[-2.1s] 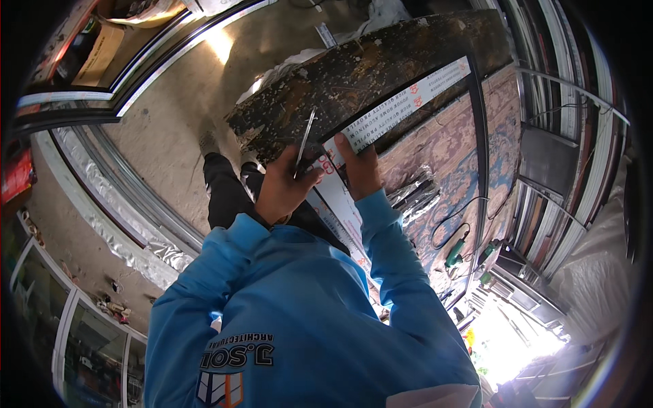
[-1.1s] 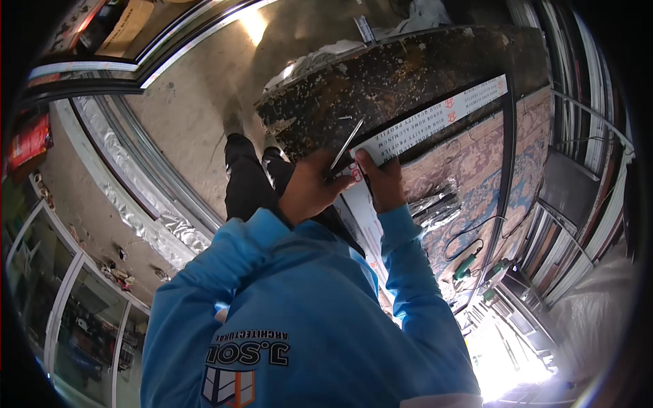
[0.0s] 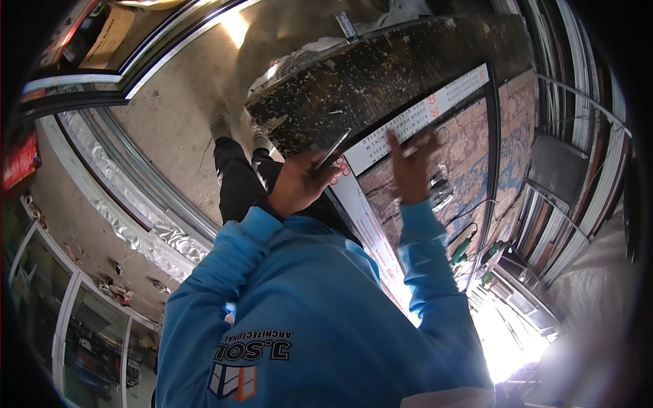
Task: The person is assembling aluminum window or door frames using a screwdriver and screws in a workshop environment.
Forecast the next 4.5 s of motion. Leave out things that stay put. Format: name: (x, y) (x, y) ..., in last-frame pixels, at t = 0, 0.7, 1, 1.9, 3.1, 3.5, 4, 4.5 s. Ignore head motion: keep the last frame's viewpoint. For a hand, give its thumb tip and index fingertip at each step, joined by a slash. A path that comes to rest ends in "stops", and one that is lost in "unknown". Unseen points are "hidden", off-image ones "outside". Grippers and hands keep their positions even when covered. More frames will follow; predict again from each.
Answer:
screwdriver with yellow-black handle: (321, 163) (301, 159) (285, 164) (260, 185) (257, 219) (266, 219) (279, 221) (287, 216)
small metal screw: (336, 112) (336, 112) (333, 113) (357, 170) (320, 189) (325, 188) (330, 190) hidden
left hand: (339, 173)/(338, 157) (323, 174)/(319, 158) (307, 167)/(291, 146) (256, 205)/(257, 182) (247, 237)/(252, 221) (256, 242)/(260, 222) (270, 240)/(272, 221) (278, 231)/(285, 214)
right hand: (390, 134)/(414, 129) (358, 73)/(353, 87) (336, 113)/(336, 107) (361, 173)/(368, 161) (340, 184)/(339, 182) (342, 185)/(342, 182) (351, 181)/(343, 182) (369, 138)/(378, 146)

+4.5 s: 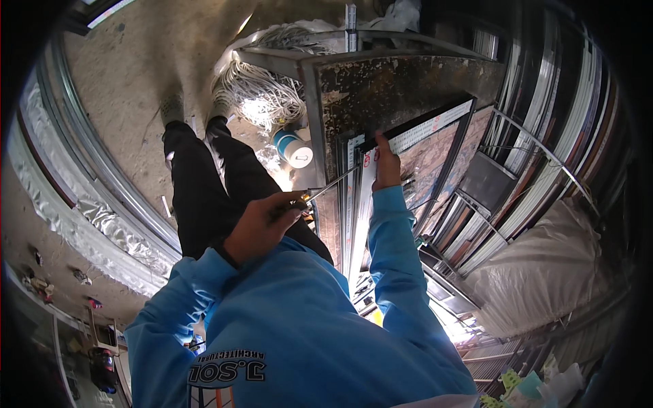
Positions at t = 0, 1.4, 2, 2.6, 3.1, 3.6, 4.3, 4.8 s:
left hand: (298, 214)/(304, 196) (283, 219)/(290, 203) (291, 221)/(294, 207) (286, 216)/(289, 196) (285, 231)/(288, 213) (290, 217)/(300, 197) (296, 214)/(303, 196) (287, 205)/(287, 187)

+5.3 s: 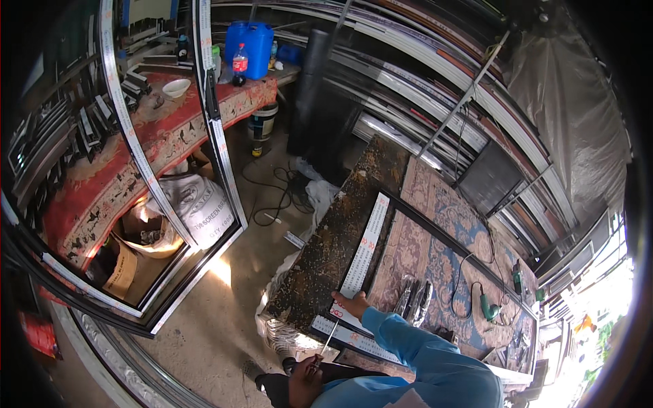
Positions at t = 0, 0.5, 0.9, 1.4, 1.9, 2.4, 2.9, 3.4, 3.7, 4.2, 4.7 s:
screwdriver with yellow-black handle: (321, 353) (324, 351) (326, 345) (330, 351) (319, 349) (319, 353) (313, 351) (308, 353) (310, 352) (304, 355) (305, 357)
left hand: (324, 371)/(316, 360) (324, 369)/(319, 356) (329, 362)/(323, 345) (326, 361)/(329, 354) (319, 371)/(315, 359) (325, 373)/(318, 359) (315, 371)/(314, 356) (304, 368)/(299, 355) (309, 365)/(303, 355) (304, 371)/(300, 360) (308, 370)/(303, 363)
right hand: (332, 295)/(360, 297) (341, 284)/(343, 289) (344, 281)/(359, 284) (341, 286)/(346, 284) (332, 292)/(348, 296) (326, 292)/(355, 292) (320, 294)/(349, 294) stops

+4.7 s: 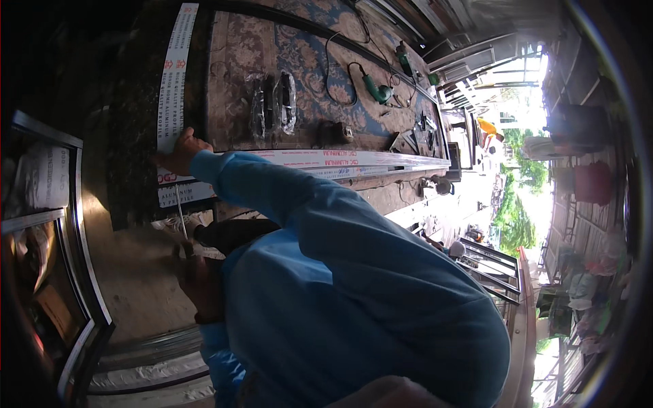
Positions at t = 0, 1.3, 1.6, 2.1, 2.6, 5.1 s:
screwdriver with yellow-black handle: (187, 242) (190, 241) (189, 242) (186, 246) (184, 241) (195, 232)
left hand: (199, 256)/(190, 249) (204, 263)/(191, 251) (202, 257)/(185, 244) (200, 261)/(185, 247) (187, 270)/(193, 253) (205, 252)/(193, 240)
right hand: (156, 161)/(194, 135) (155, 154)/(195, 133) (156, 154)/(194, 135) (153, 159)/(192, 137) (151, 158)/(191, 133) (168, 145)/(201, 135)

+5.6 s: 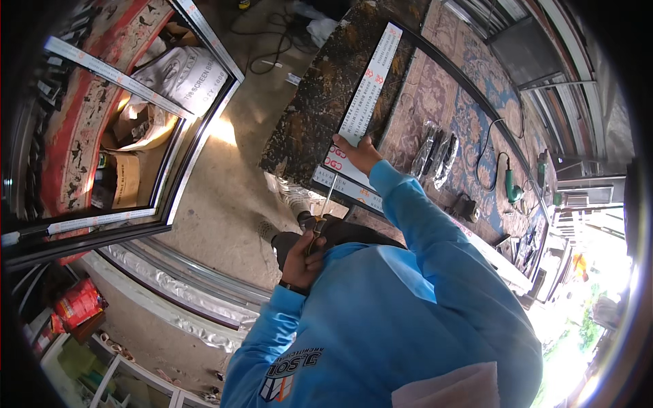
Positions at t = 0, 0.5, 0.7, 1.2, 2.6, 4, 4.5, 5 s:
screwdriver with yellow-black handle: (321, 216) (313, 215) (321, 214) (318, 213) (460, 239) (467, 214) (478, 206) (472, 195)
black aluminum frame with white printed film: (370, 87) (367, 86) (376, 86) (369, 87) (466, 147) stops
long slotted black aluminum profile: hidden hidden hidden hidden hidden (474, 274) (427, 251) (430, 265)
left hand: (310, 241)/(313, 225) (314, 234)/(311, 220) (322, 233)/(312, 216) (311, 234)/(317, 223) (457, 243)/(466, 231) (456, 229)/(462, 216) (468, 220)/(472, 192) (465, 208)/(461, 206)
right hand: (334, 136)/(356, 142) (331, 137)/(360, 143) (333, 137)/(357, 141) (334, 137)/(349, 135) (462, 255)/(456, 257) (460, 266)/(452, 261) (418, 243)/(405, 257) (421, 248)/(417, 252)

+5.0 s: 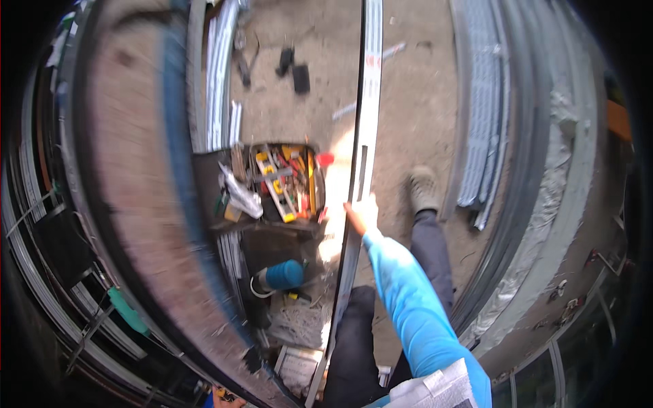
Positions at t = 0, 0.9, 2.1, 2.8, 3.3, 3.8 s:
left hand: (240, 406)/(240, 400) (387, 250)/(323, 200) unknown

